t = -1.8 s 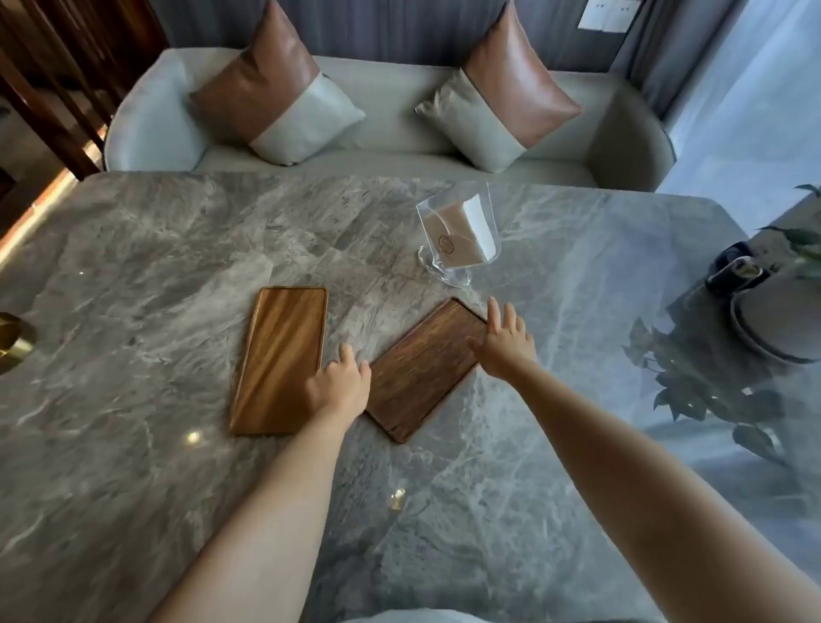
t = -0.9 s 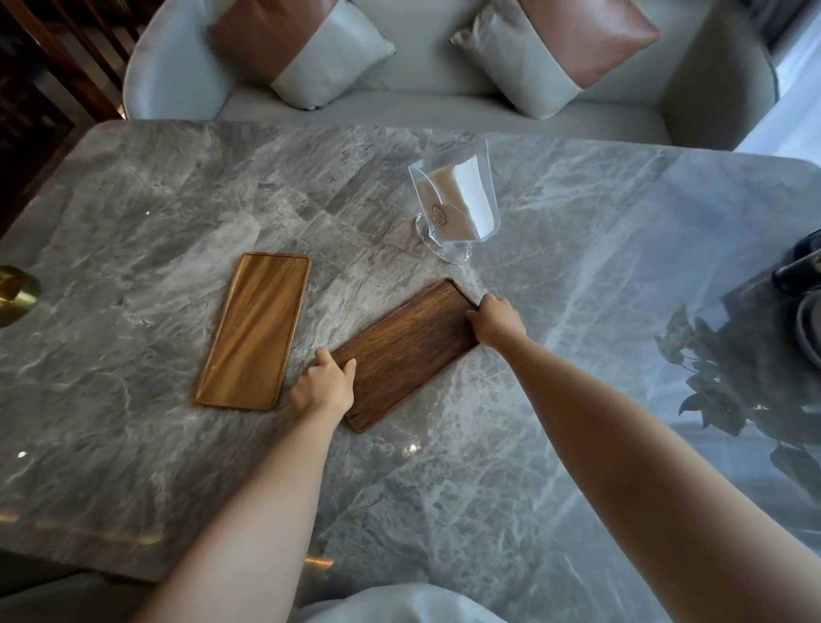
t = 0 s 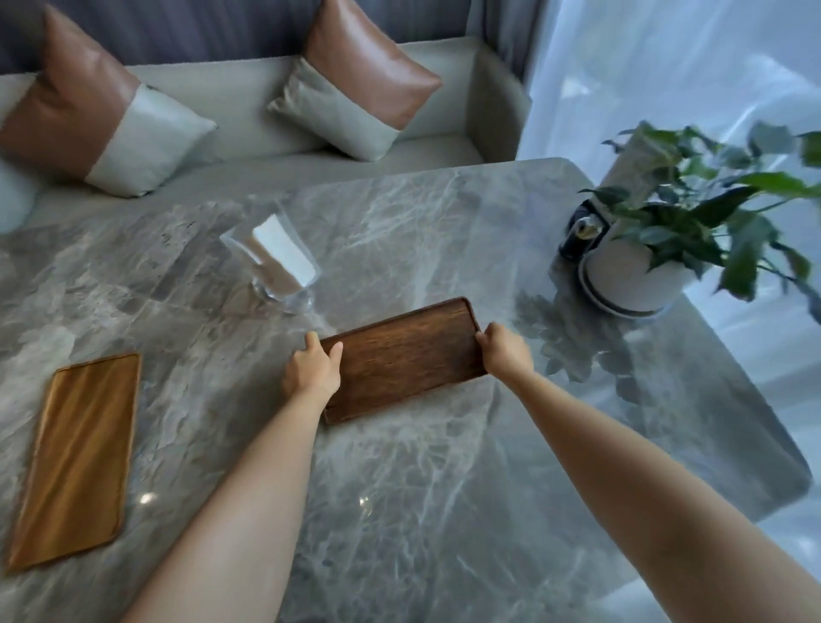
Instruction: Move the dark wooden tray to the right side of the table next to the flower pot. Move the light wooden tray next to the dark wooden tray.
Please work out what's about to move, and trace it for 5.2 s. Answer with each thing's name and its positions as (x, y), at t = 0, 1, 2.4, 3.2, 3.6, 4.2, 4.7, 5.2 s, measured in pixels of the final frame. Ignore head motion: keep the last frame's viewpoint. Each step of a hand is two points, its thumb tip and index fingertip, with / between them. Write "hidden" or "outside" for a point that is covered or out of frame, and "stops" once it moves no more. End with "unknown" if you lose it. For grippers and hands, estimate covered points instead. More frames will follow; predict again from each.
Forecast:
dark wooden tray: (400, 360) (558, 318) (553, 307) stops
light wooden tray: (80, 456) (80, 456) (80, 456) (80, 456) (80, 456) (84, 458) (97, 446) (200, 368)
left hand: (335, 340)/(311, 345) (536, 256)/(516, 247) (442, 249)/(434, 207) outside outside outside outside (97, 342)/(96, 348)
right hand: (482, 330)/(486, 346) (595, 369)/(596, 372) (524, 264)/(567, 229) (86, 355)/(112, 288) (87, 389)/(99, 342) (100, 391)/(122, 355) (163, 368)/(186, 360) (303, 347)/(305, 356)

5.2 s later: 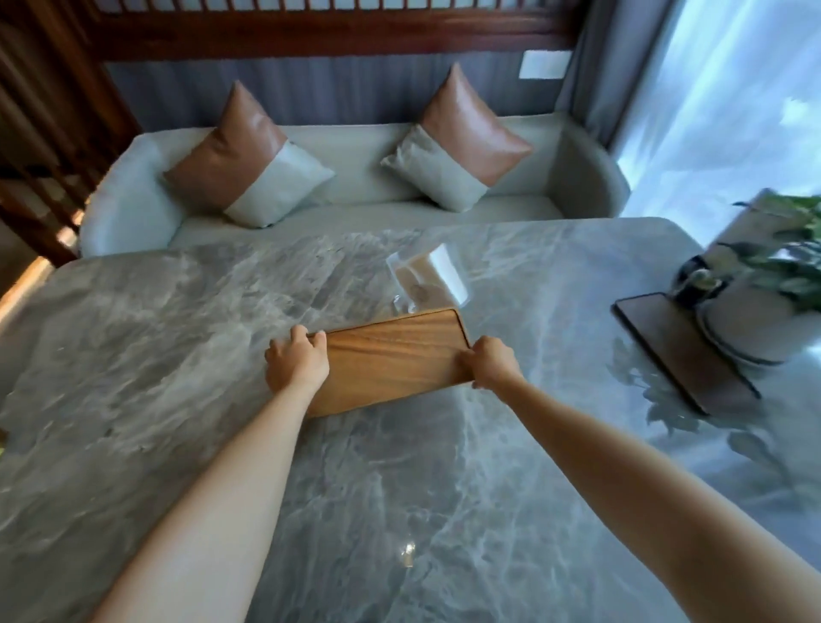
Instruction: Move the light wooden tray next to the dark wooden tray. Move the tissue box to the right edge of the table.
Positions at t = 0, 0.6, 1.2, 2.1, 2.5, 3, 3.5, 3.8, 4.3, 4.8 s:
light wooden tray: (385, 362) (560, 352) (610, 377) (622, 374) (623, 364) stops
clear acrylic tissue box: (427, 281) (427, 281) (427, 281) (427, 281) (427, 281) (427, 281) (427, 281) (427, 281) (444, 282) (572, 265)
left hand: (315, 330)/(302, 337) (529, 276)/(509, 274) (612, 311)/(594, 295) (626, 322)/(604, 295) (610, 302)/(600, 270) (475, 245)/(459, 200) (396, 260)/(379, 237) (403, 260)/(388, 243) (417, 258)/(397, 247) (551, 234)/(522, 230)
right hand: (470, 354)/(470, 363) (644, 384)/(645, 404) (674, 426)/(671, 435) (669, 425)/(671, 432) (676, 377)/(678, 399) (544, 271)/(576, 236) (439, 294)/(467, 244) (440, 303)/(464, 262) (466, 302)/(478, 273) (605, 292)/(625, 255)

